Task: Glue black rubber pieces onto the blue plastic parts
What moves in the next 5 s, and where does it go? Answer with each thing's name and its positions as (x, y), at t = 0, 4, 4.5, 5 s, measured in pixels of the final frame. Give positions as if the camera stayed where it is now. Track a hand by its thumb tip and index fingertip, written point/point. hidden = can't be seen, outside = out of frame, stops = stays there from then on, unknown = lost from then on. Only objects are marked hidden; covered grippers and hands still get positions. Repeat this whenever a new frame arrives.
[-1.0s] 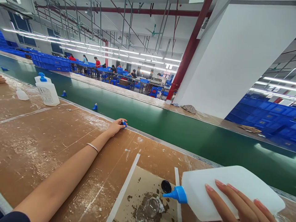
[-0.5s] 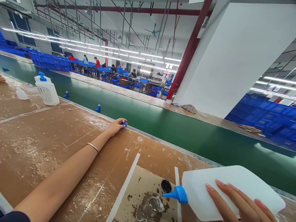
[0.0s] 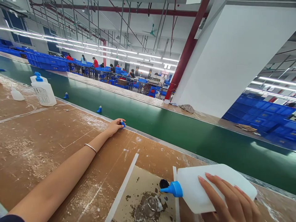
blue plastic part: (123, 124) (130, 172) (132, 173) (134, 195)
blue plastic part: (99, 110) (138, 169) (138, 171) (142, 199)
left hand: (125, 122)/(125, 121) (144, 167)/(145, 167) (146, 171)/(146, 170) (153, 201)/(159, 195)
right hand: (206, 191)/(202, 179) (164, 210)/(160, 196) (161, 210)/(156, 199) unknown

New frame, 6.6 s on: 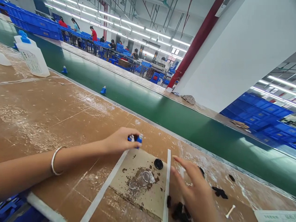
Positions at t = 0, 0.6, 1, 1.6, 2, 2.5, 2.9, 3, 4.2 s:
blue plastic part: (130, 139) (127, 132) (131, 140) (129, 139) (129, 137) (129, 138) (130, 138) (130, 138) (132, 141)
blue plastic part: (139, 140) (119, 124) stops
black rubber piece: hidden hidden hidden hidden hidden hidden hidden (181, 157) (149, 179)
handful of black rubber pieces: hidden (193, 167) (193, 168) (188, 168) (220, 159) hidden hidden hidden hidden
left hand: (140, 146)/(140, 143) (132, 133)/(136, 129) (135, 143)/(142, 138) (133, 143)/(139, 139) (132, 143)/(138, 139) (134, 142)/(139, 138) (138, 136)/(139, 134) (138, 136)/(139, 134) (138, 136)/(139, 137)
right hand: (175, 172)/(175, 161) (191, 172)/(188, 175) (193, 173)/(191, 173) (181, 167)/(187, 159) (205, 153)/(205, 155) (198, 155)/(195, 155) (181, 154)/(182, 156) (181, 154)/(182, 156) (158, 183)/(146, 158)

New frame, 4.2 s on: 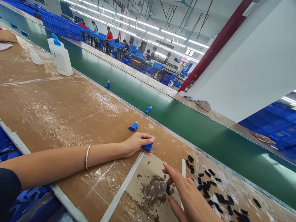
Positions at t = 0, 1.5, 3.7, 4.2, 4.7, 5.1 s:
blue plastic part: (148, 145) (160, 174) hidden hidden hidden hidden
blue plastic part: (108, 85) (108, 85) (108, 85) (108, 85) (140, 98) (151, 112)
left hand: (157, 141)/(155, 142) (169, 164)/(164, 166) unknown
right hand: (176, 194)/(166, 166) (173, 188)/(166, 179) (216, 169)/(214, 166) (209, 178)/(200, 169) (214, 172)/(209, 169) (203, 171)/(198, 164)

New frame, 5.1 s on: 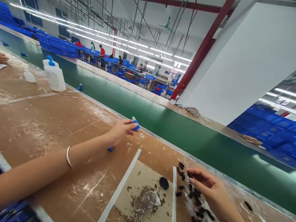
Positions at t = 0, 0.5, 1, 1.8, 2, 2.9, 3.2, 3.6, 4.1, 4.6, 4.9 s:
blue plastic part: (136, 125) (139, 160) (140, 165) (145, 186) (153, 199) (150, 198) (147, 194) (144, 168) (144, 170) (142, 169) (135, 150)
black rubber piece: (190, 176) (173, 185) (160, 192) (165, 193) (163, 193) (153, 193) (152, 191) (148, 167) (146, 172) (144, 170) (139, 158)
black rubber piece: hidden hidden hidden hidden hidden hidden hidden hidden hidden (186, 191) (172, 188)
left hand: (138, 125)/(137, 126) (143, 160)/(143, 163) (144, 168)/(145, 168) (143, 190)/(148, 185) (145, 202)/(144, 209) (143, 208)/(139, 216) (142, 206)/(141, 210) (147, 167)/(149, 169) (146, 169)/(150, 173) (148, 176)/(151, 172) (139, 154)/(141, 155)
right hand: (191, 177)/(188, 172) (177, 191)/(178, 181) (162, 197)/(165, 187) (168, 197)/(170, 182) (167, 198)/(169, 183) (157, 201)/(156, 193) (155, 210)/(151, 188) (188, 186)/(186, 180) (183, 187)/(180, 192) (185, 190)/(184, 190) (173, 191)/(175, 183)

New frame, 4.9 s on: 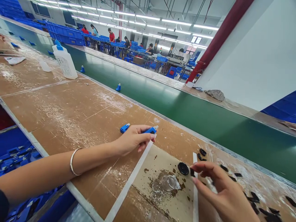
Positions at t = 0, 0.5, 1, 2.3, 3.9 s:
blue plastic part: (124, 128) (124, 128) (124, 128) (131, 130) (166, 170)
blue plastic part: (150, 131) (142, 122) (144, 129) (115, 114) (115, 114)
black rubber piece: (154, 140) (144, 123) (147, 131) hidden hidden
black rubber piece: (192, 172) (177, 182) (177, 183) (192, 175) hidden
left hand: (155, 136)/(156, 137) (150, 128)/(148, 127) (152, 133)/(149, 134) (128, 133)/(133, 131) (176, 179)/(179, 170)
right hand: (194, 175)/(194, 167) (183, 186)/(180, 177) (180, 188)/(179, 178) (199, 175)/(198, 168) (171, 183)/(169, 180)

